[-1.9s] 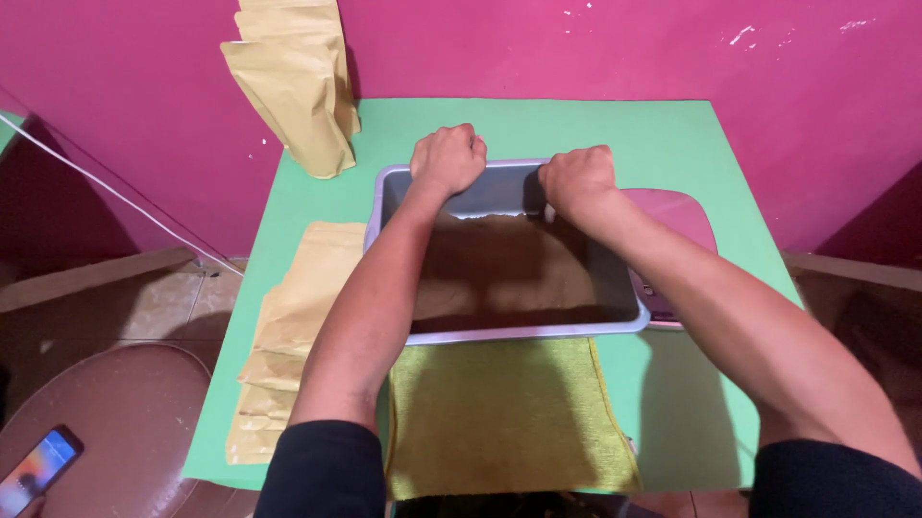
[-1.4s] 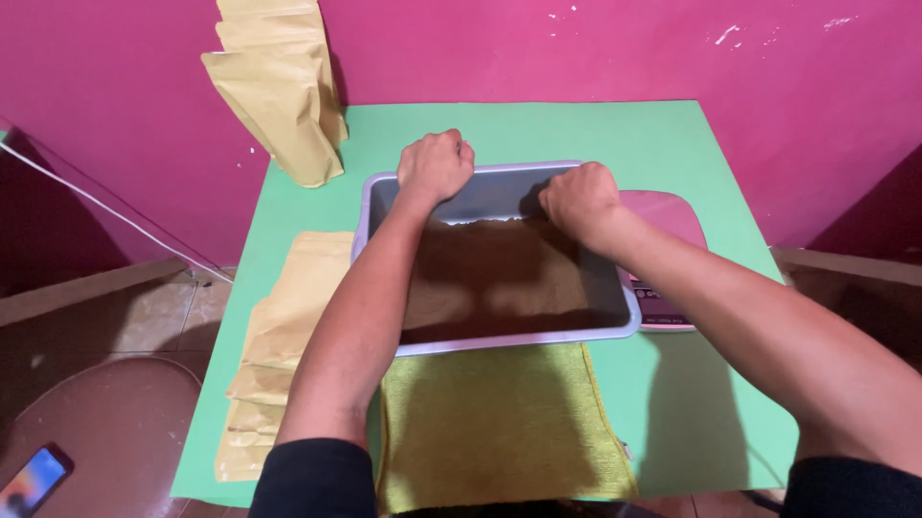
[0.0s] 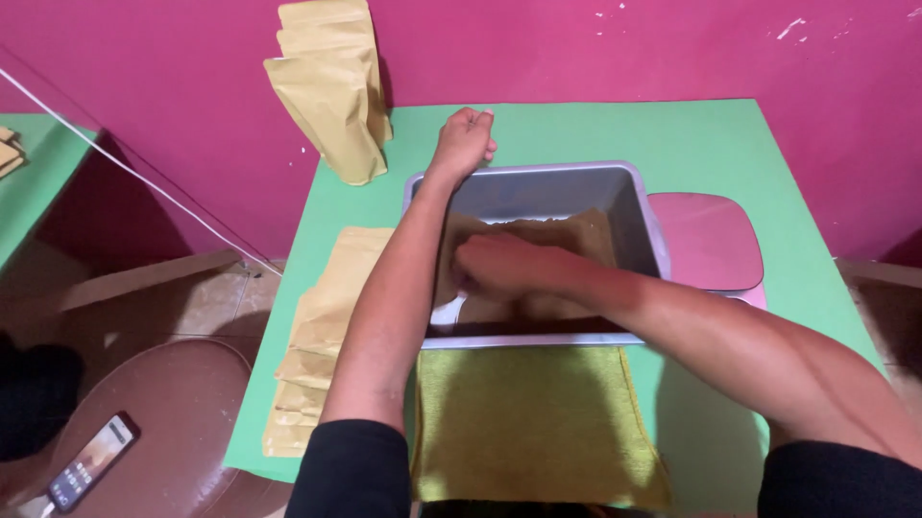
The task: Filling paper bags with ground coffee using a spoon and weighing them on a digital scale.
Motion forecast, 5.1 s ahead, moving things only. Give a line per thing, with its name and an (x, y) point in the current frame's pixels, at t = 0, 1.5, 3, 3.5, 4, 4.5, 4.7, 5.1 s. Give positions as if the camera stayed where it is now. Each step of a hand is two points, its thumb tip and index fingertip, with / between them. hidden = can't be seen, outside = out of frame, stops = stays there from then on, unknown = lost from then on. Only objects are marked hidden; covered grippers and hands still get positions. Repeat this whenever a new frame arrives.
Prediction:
white plastic spoon: (455, 302) (461, 206) hidden (456, 283) (481, 291) (472, 204) (473, 219) (502, 220)
left hand: (489, 115)/(493, 130) (494, 130)/(497, 129) (493, 132)/(493, 133) (497, 136)/(491, 141) (496, 138)/(493, 145) (482, 122)/(491, 129) (482, 126)/(487, 130) (490, 130)/(493, 133)
right hand: (463, 294)/(471, 288) (482, 206)/(478, 217) (479, 224)/(479, 234) (471, 281)/(463, 291) (509, 279)/(495, 293) (493, 210)/(497, 217) (490, 207)/(493, 221) (589, 196)/(592, 209)

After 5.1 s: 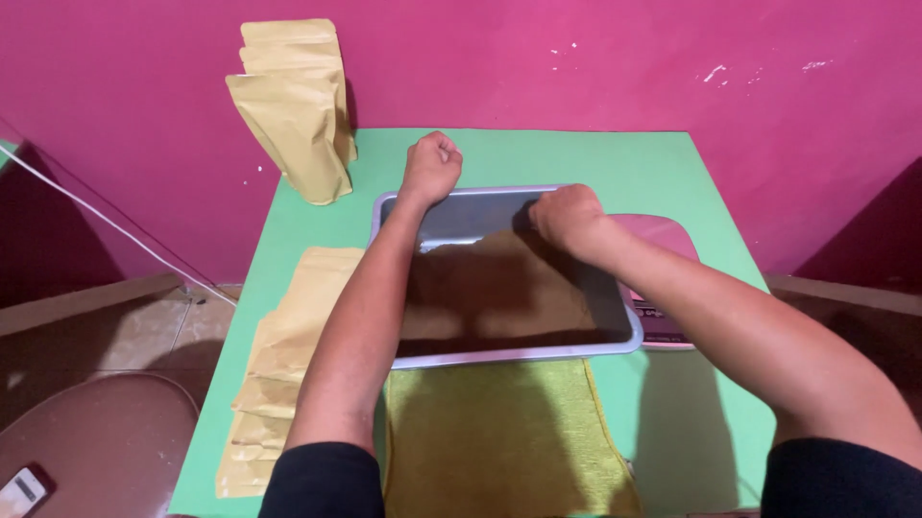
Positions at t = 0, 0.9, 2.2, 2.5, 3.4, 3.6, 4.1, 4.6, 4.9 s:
white plastic spoon: (467, 237) (521, 237) hidden hidden hidden (538, 221) (523, 228) (509, 234) (503, 239)
right hand: (547, 214)/(550, 227) (536, 218)/(537, 231) (554, 222)/(551, 222) (556, 216)/(551, 216) (551, 213)/(551, 227) (559, 217)/(560, 230) (539, 228)/(542, 233) (537, 242)/(520, 240) (527, 245)/(518, 250)

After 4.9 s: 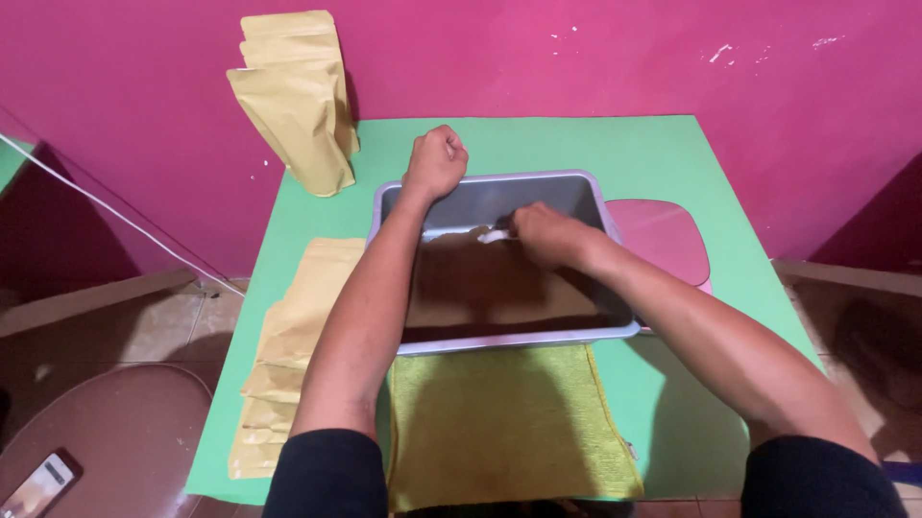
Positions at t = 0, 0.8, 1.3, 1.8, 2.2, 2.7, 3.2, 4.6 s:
white plastic spoon: (503, 235) (530, 234) (534, 225) (538, 216) (534, 228) hidden hidden (507, 273)
left hand: (459, 153)/(459, 157) (458, 154)/(456, 158) (459, 155)/(457, 161) (461, 158)/(458, 164) (461, 155)/(459, 160) (441, 105)/(445, 104) (316, 245)/(298, 236) (375, 299)/(285, 234)
right hand: (527, 240)/(518, 245) (544, 246)/(543, 236) (556, 214)/(561, 219) (557, 219)/(559, 231) (549, 234)/(550, 239) (556, 213)/(554, 223) (568, 262)/(569, 263) (522, 253)/(525, 267)

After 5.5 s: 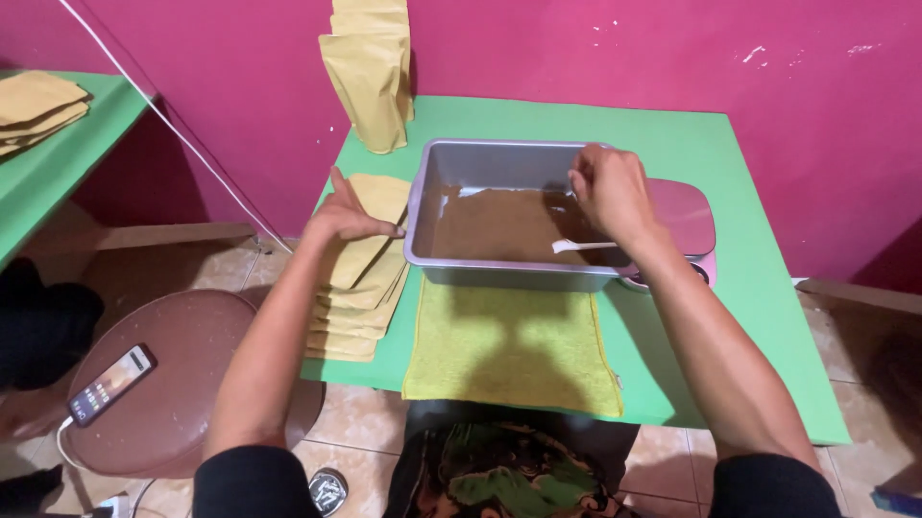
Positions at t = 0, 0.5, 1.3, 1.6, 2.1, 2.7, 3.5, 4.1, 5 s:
kraft paper pouch with foil lining: (360, 233) (404, 268) (502, 336) (509, 340) (513, 335) (538, 324) (538, 332) (529, 336) (473, 308)
left hand: (403, 236)/(331, 169) (435, 335)/(354, 192) (515, 398)/(549, 291) (514, 393)/(564, 304) (508, 376)/(552, 300) (466, 336)/(444, 305) (454, 342)/(452, 342) (444, 352)/(439, 352) (523, 330)/(485, 265)
right hand: (581, 178)/(573, 172) (533, 189)/(524, 182) (568, 342)/(560, 323) (556, 360)/(558, 325) (561, 359)/(566, 333) (581, 349)/(589, 312) (580, 356)/(591, 328) (588, 366)/(586, 327) (530, 330)/(514, 295)

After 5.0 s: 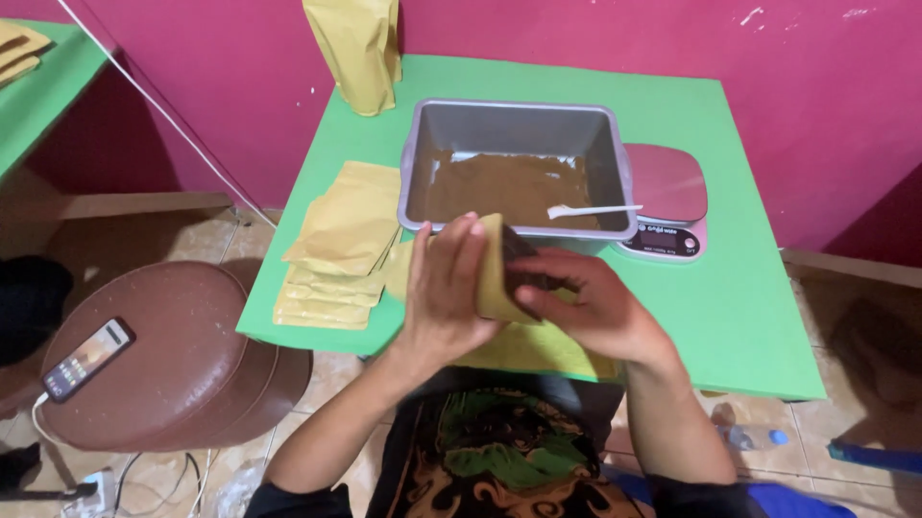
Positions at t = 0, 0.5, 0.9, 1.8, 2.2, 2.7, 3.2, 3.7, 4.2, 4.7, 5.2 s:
white plastic spoon: (592, 210) (580, 212) (580, 165) (551, 171) (551, 166) (560, 144) (545, 146) (529, 148) (533, 155) (550, 166) (549, 153)
kraft paper pouch with foil lining: (468, 270) (426, 262) (401, 200) (429, 238) (438, 242) (465, 243) (471, 249) (468, 249) (448, 240) (453, 236) (456, 236)
left hand: (516, 295)/(479, 227) (473, 277)/(394, 162) (460, 226)/(411, 81) (476, 253)/(439, 150) (488, 261)/(443, 163) (519, 267)/(434, 158) (535, 260)/(451, 141) (516, 271)/(437, 145) (485, 274)/(419, 151) (488, 268)/(428, 148) (492, 268)/(433, 151)
right hand: (524, 295)/(508, 259) (601, 215)/(598, 210) (594, 143)/(591, 147) (553, 173)/(540, 164) (561, 154)/(552, 158) (572, 137)/(564, 139) (556, 137)/(543, 144) (551, 138)/(541, 142) (538, 153)/(541, 159) (555, 157)/(543, 165) (559, 146)/(550, 147)

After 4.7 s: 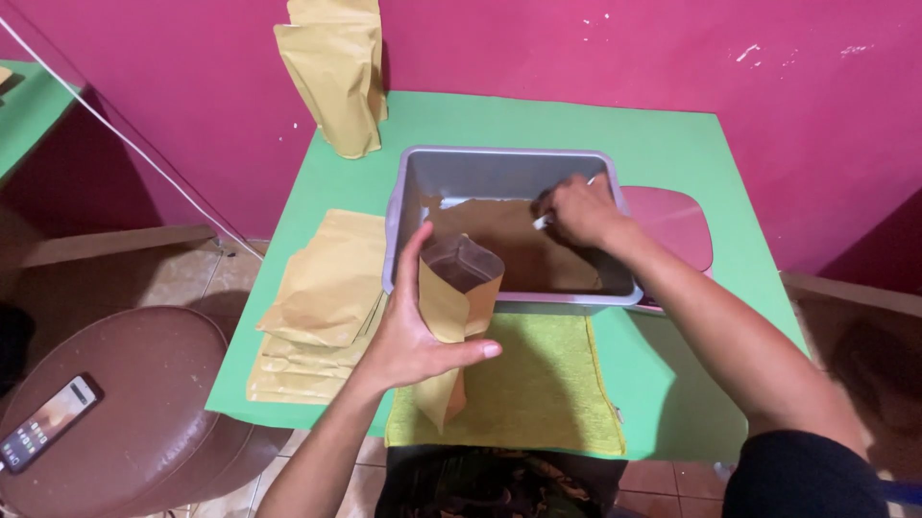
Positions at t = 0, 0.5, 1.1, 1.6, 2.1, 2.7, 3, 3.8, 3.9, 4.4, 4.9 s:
white plastic spoon: (550, 216) (549, 206) (541, 191) (499, 248) (550, 218) (563, 201) (543, 227) (549, 210) (550, 205) (547, 183) (496, 266)
kraft paper pouch with foil lining: (452, 324) (455, 322) (461, 329) (465, 332) (454, 327) (457, 328) (460, 326) (461, 328) (461, 328) (466, 328) (469, 336)
left hand: (491, 362)/(423, 223) (496, 360)/(428, 226) (513, 359)/(441, 226) (516, 367)/(443, 225) (497, 366)/(427, 228) (498, 365)/(429, 227) (501, 361)/(433, 224) (508, 363)/(439, 226) (508, 363)/(439, 226) (517, 348)/(442, 230) (524, 365)/(444, 227)
right hand: (555, 209)/(543, 215) (561, 201)/(551, 201) (562, 182)/(542, 182) (516, 239)/(518, 242) (558, 217)/(557, 213) (565, 199)/(563, 201) (539, 228)/(526, 218) (561, 206)/(550, 199) (564, 202)/(552, 197) (560, 180)/(549, 178) (512, 258)/(505, 264)

